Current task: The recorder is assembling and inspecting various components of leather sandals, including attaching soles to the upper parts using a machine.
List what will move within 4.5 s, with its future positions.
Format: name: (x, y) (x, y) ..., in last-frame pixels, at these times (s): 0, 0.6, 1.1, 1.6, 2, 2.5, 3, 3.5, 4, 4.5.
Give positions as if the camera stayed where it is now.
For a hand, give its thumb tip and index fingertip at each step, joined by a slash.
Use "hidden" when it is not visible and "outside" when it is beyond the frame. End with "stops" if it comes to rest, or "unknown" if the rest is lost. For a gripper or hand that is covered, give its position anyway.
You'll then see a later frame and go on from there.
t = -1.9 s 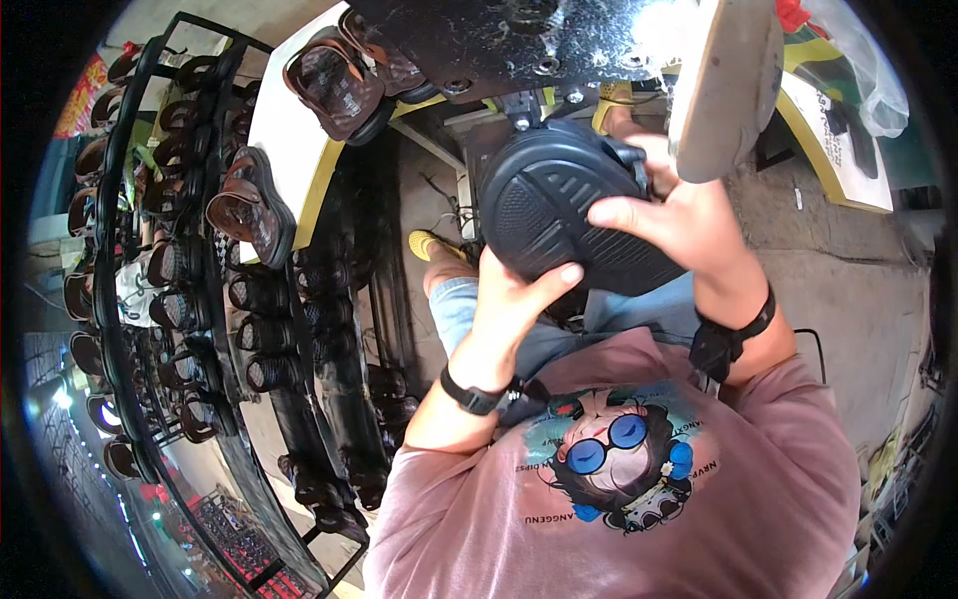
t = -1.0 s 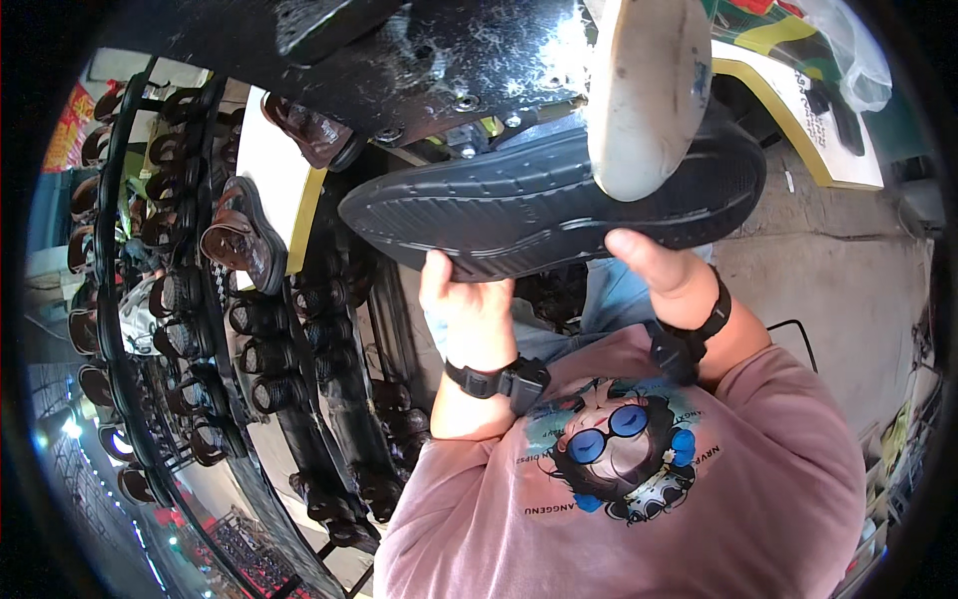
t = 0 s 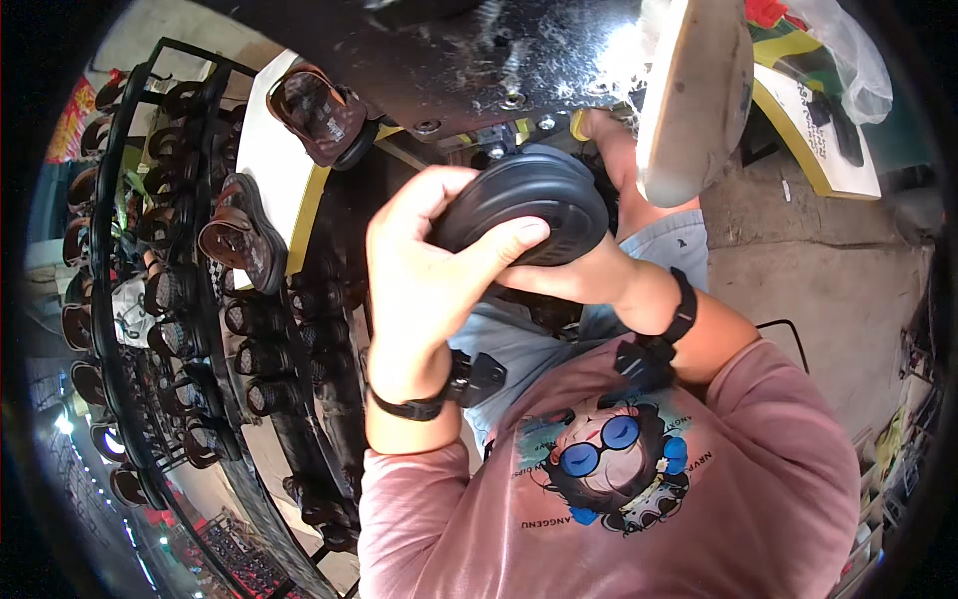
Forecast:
brown leather slide sandal with black sole: (524, 213) (561, 214) (239, 205) (278, 174) (267, 172) (252, 169) stops
brown leather slide sandal with black sole: (322, 115) (322, 115) (429, 191) (539, 277) (594, 325) (650, 216) (535, 218) (488, 229) (564, 219) (560, 228)
left hand: (540, 224)/(502, 191) (469, 226)/(460, 191) (263, 206)/(230, 194) (300, 169)/(272, 167) (586, 251)/(551, 196) (597, 244)/(570, 188) (395, 272)/(397, 204) (460, 245)/(419, 165) (554, 262)/(513, 201) (501, 275)/(459, 222)
right hand: (501, 268)/(493, 199) (582, 221)/(589, 163) (540, 254)/(544, 194) (499, 277)/(497, 233) (513, 345)/(503, 242) (755, 292)/(705, 220) (669, 249)/(644, 183) (486, 279)/(475, 218) (526, 206)/(558, 142) (581, 381)/(582, 342)

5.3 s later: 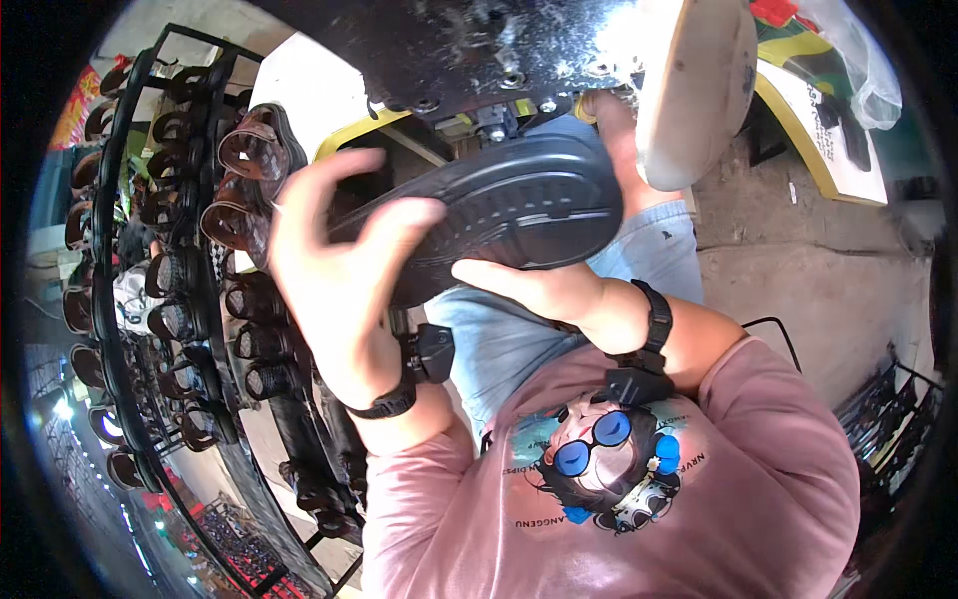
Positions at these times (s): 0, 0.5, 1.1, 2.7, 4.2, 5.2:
brown leather slide sandal with black sole: (479, 217) (538, 216) (266, 205) (306, 101) stops
brown leather slide sandal with black sole: (367, 58) (367, 58) (367, 58) (633, 201) (573, 206) (497, 207)
left hand: (413, 205)/(360, 173) (522, 228)/(504, 188) (342, 206)/(260, 192) (551, 233)/(554, 185) (584, 266)/(566, 186) (319, 233)/(332, 194)
right hand: (471, 276)/(455, 232) (574, 261)/(599, 174) (575, 245)/(575, 186) (772, 260)/(741, 197) (587, 204)/(578, 134) (533, 256)/(517, 213)

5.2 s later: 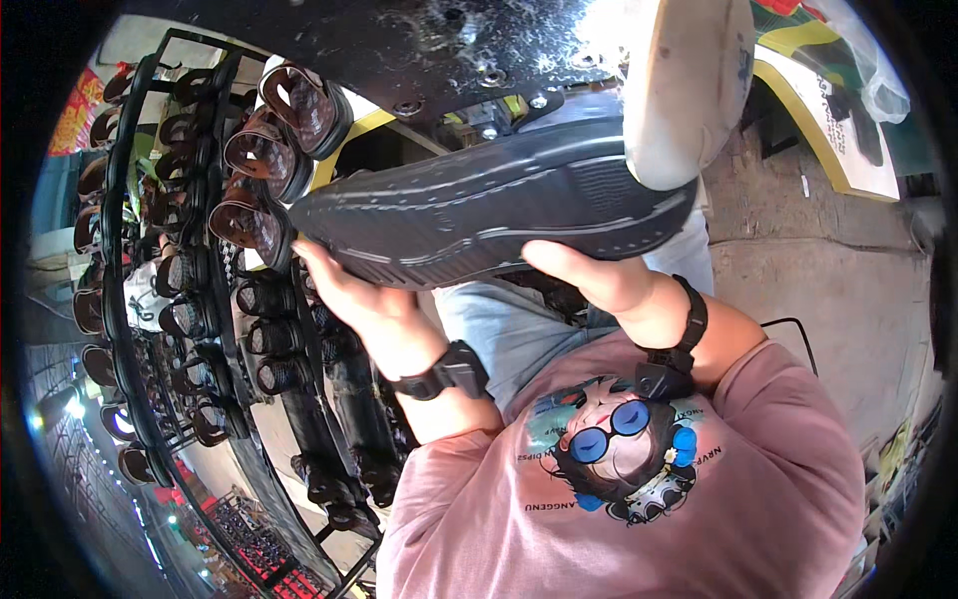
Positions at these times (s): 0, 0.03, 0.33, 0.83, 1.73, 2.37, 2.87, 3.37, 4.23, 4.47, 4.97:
brown leather slide sandal with black sole: (250, 222) (250, 222) (250, 222) (250, 222) (250, 222) (246, 191) (247, 228) (290, 524) (350, 504) hidden hidden
brown leather slide sandal with black sole: (268, 154) (268, 154) (268, 154) (268, 154) (268, 154) (293, 139) (294, 165) (300, 331) (338, 479) hidden hidden
brown leather slide sandal with black sole: (307, 109) (307, 109) (307, 109) (307, 109) (307, 109) (327, 91) (342, 108) (260, 508) (265, 518) stops
brown leather slide sandal with black sole: (494, 207) (493, 207) (532, 184) (548, 202) (389, 78) (392, 27) (383, 43) (197, 418) (242, 479) stops
left hand: (320, 235)/(333, 195) (304, 225)/(316, 194) (543, 209)/(501, 168) (519, 227)/(498, 191) (406, 140)/(365, 107) (284, 150)/(259, 174) (293, 214)/(283, 213) (314, 492)/(303, 498) (339, 491)/(354, 507) (327, 456)/(333, 455) (396, 472)/(399, 487)
right hand: (532, 255)/(515, 212) (520, 258)/(504, 214) (509, 254)/(494, 195) (564, 251)/(592, 161) (500, 306)/(492, 246) (336, 77)/(369, 38) (352, 109)/(376, 95) (264, 508)/(245, 505) (318, 461)/(315, 467) (328, 480)/(315, 467) (323, 422)/(306, 407)

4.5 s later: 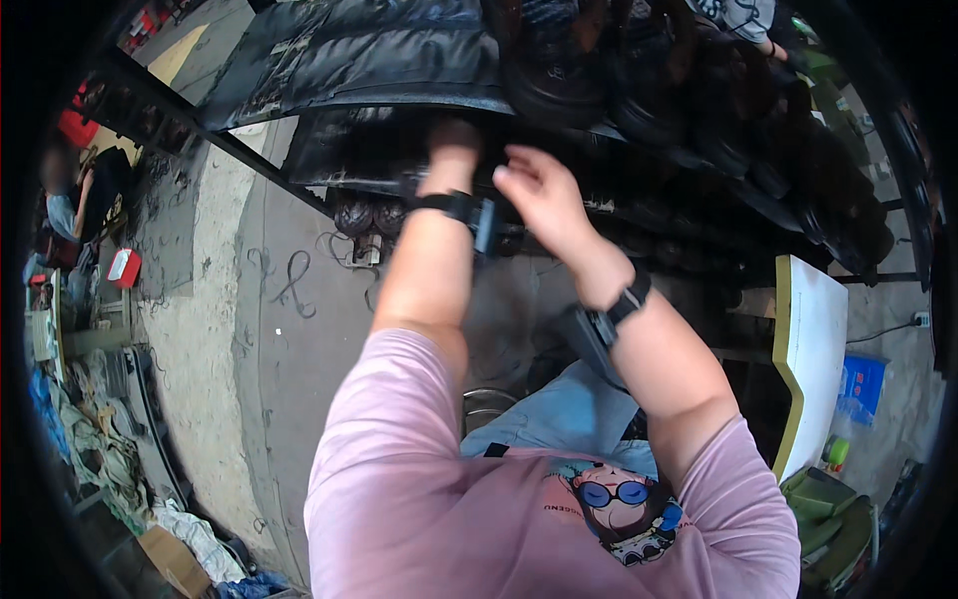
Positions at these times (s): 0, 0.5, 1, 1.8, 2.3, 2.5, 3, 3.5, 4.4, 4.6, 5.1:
brown thong sandal with black sole: hidden hidden hidden (821, 326) (790, 492) (756, 585) outside (755, 568) (747, 588) (746, 595) (739, 585)
brown thong sandal with black sole: hidden hidden hidden (819, 384) (823, 415) stops
brown thong sandal with black sole: hidden (543, 205) (524, 246) (820, 427) (820, 482) stops
brown thong sandal with black sole: hidden hidden (586, 258) (813, 449) (817, 470) stops
left hand: (474, 127)/(467, 132) (388, 195)/(360, 191) (470, 246)/(466, 231) (814, 345)/(808, 329) (753, 483)/(769, 489) (724, 584)/(748, 565) (720, 585)/(733, 572) (773, 520)/(776, 496) (720, 559)/(737, 540) (722, 569)/(739, 554) (734, 558)/(745, 535)
right hand: (501, 182)/(518, 150) (548, 161)/(573, 140) (543, 272)/(542, 271) (815, 420)/(823, 424) (711, 512)/(736, 510) (702, 578)/(735, 551) outside/(672, 577) (700, 586)/(717, 565) (740, 566)/(748, 567) (744, 565)/(753, 567) (659, 569)/(683, 546)

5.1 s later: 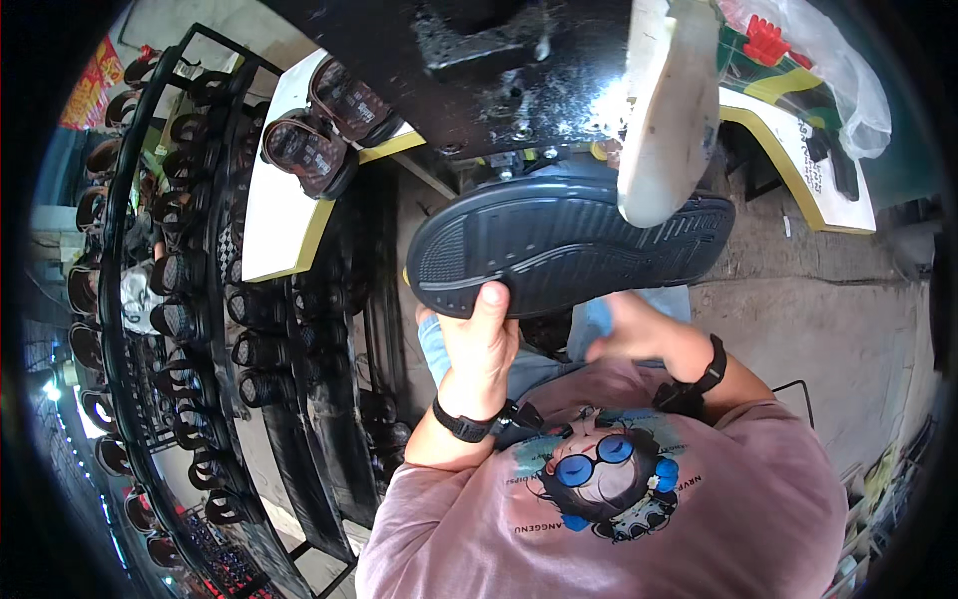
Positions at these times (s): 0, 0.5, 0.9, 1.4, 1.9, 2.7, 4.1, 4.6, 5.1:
brown thong sandal with black sole: (566, 244) (498, 242) (526, 235) (557, 244) (262, 232) (265, 219) stops
brown thong sandal with black sole: (308, 151) (308, 151) (308, 151) (308, 151) (308, 151) (515, 299) (509, 240) (569, 236) (556, 227)
left hand: (496, 288)/(479, 237) (315, 252)/(324, 222) (528, 246)/(499, 218) (496, 240)/(489, 206) (301, 267)/(277, 246) (544, 348)/(528, 268) (481, 259)/(453, 203) (570, 293)/(537, 222) (498, 269)/(490, 207)
right hand: (587, 359)/(569, 294) (508, 282)/(497, 234) (506, 288)/(509, 227) (593, 251)/(586, 179) (555, 295)/(552, 228) (558, 345)/(560, 256) (527, 278)/(527, 212) (571, 230)/(572, 170) (558, 379)/(566, 355)

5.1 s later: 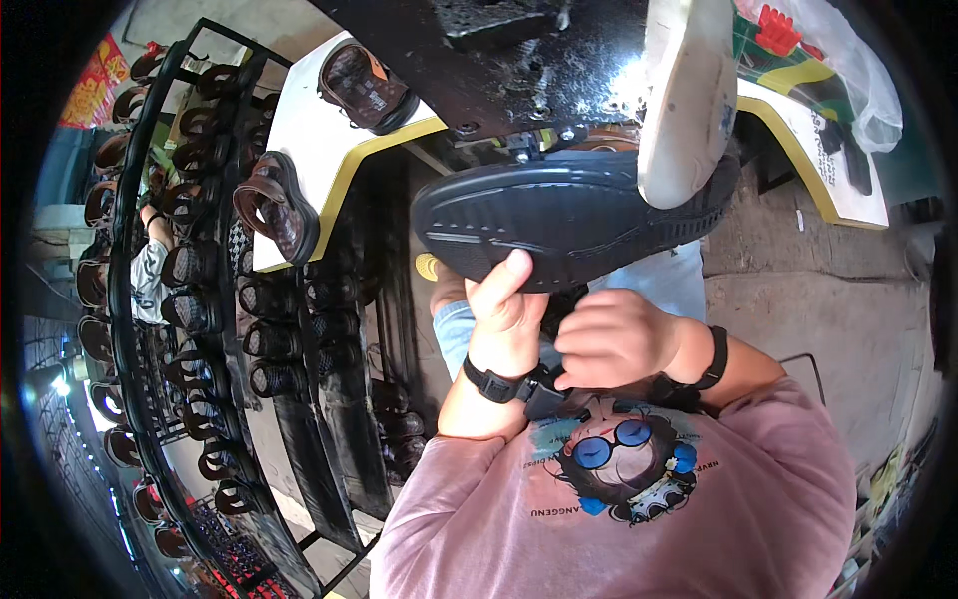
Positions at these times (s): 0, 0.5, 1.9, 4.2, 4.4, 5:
brown thong sandal with black sole: (569, 213) (535, 215) (288, 179) (310, 144) stops
brown thong sandal with black sole: (367, 87) (367, 87) (367, 87) (482, 225) (523, 224) (573, 232)
left hand: (511, 254)/(503, 193) (389, 239)/(413, 189) (322, 209)/(285, 193) (392, 206)/(318, 139) (494, 247)/(466, 193) (560, 251)/(531, 194)
right hand: (572, 367)/(580, 342) (562, 256)/(548, 216) (575, 268)/(576, 192) (524, 267)/(509, 216) (524, 246)/(536, 189) (533, 205)/(572, 130)

